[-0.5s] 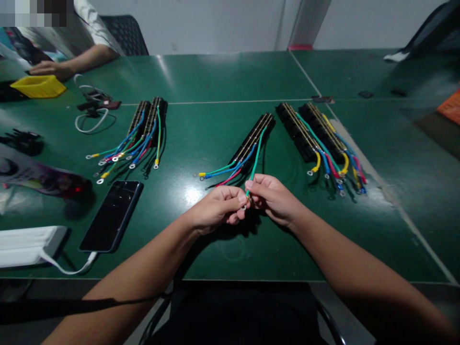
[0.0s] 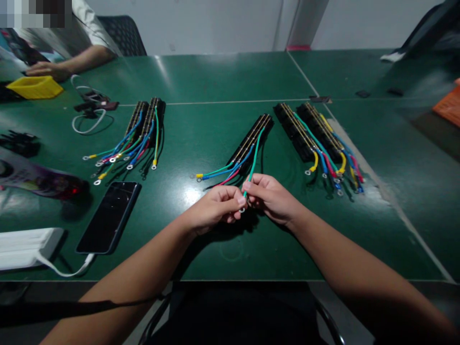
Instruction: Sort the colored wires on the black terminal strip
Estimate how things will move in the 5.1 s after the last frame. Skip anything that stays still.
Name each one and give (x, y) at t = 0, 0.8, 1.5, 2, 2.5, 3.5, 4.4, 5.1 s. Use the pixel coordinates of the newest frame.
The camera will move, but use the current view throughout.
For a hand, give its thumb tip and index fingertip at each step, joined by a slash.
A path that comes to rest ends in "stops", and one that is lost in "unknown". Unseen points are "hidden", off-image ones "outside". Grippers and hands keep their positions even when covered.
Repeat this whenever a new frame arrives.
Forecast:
left hand: (251, 200)/(242, 209) (245, 201)/(236, 207) (243, 198)/(237, 204) (245, 203)/(235, 203) (244, 199)/(234, 204) stops

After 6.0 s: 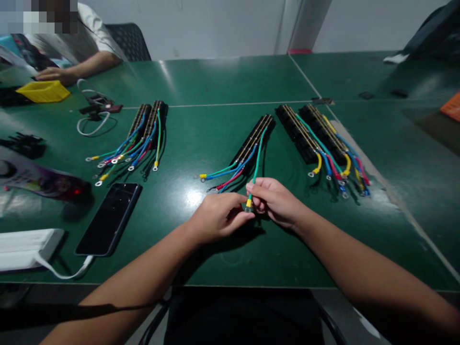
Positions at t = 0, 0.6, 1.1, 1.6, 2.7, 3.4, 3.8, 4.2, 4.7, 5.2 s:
left hand: (252, 215)/(249, 207) (251, 207)/(245, 207) (248, 202)/(243, 206) (250, 210)/(243, 209) (247, 211)/(242, 214) (250, 212)/(242, 215) (251, 199)/(250, 210) (251, 200)/(243, 209) stops
right hand: (242, 186)/(251, 193) (237, 191)/(248, 205) (236, 191)/(247, 204) (238, 190)/(248, 203) (243, 187)/(253, 198) (242, 188)/(253, 198) (242, 188)/(248, 195) stops

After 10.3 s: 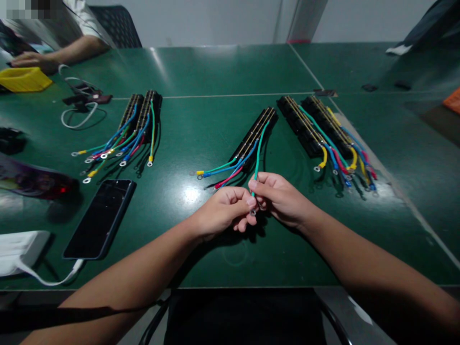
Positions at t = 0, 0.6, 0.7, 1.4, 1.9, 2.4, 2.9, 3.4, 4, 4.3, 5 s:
left hand: (262, 200)/(254, 211) (260, 199)/(254, 208) (259, 198)/(255, 208) (259, 199)/(254, 208) (259, 199)/(255, 207) (261, 200)/(254, 207) (260, 199)/(253, 207) (259, 196)/(255, 205) (257, 195)/(254, 204) (254, 194)/(250, 204) (260, 199)/(256, 208)

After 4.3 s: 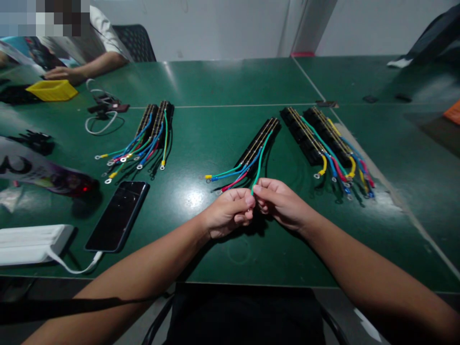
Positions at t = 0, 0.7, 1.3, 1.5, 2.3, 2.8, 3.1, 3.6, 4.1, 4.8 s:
left hand: (257, 197)/(253, 207) (263, 202)/(259, 210) (262, 201)/(262, 209) (263, 201)/(263, 211) (265, 226)/(271, 205) (256, 203)/(255, 208) (265, 210)/(260, 210) (259, 204)/(254, 208) (256, 200)/(252, 206) (253, 191)/(246, 204)
right hand: (251, 187)/(259, 196) (250, 190)/(254, 196) (252, 187)/(254, 195) (252, 187)/(253, 194) (255, 186)/(259, 195) (246, 192)/(256, 201) (249, 189)/(257, 200) (246, 191)/(255, 203) (248, 191)/(256, 203) (244, 196)/(254, 205)

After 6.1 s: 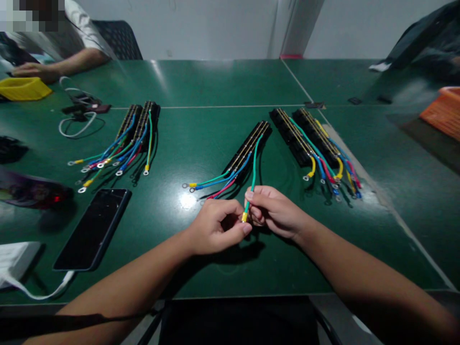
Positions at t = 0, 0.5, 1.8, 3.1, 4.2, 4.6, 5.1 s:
left hand: (249, 227)/(242, 228) (246, 226)/(241, 227) (250, 229)/(242, 231) (246, 212)/(238, 223) (248, 211)/(243, 221) (248, 213)/(244, 222) (251, 213)/(245, 223)
right hand: (243, 197)/(252, 205) (242, 195)/(253, 206) (240, 197)/(250, 207) (239, 196)/(244, 205) (237, 197)/(246, 205) (237, 195)/(244, 204) (236, 194)/(241, 203)

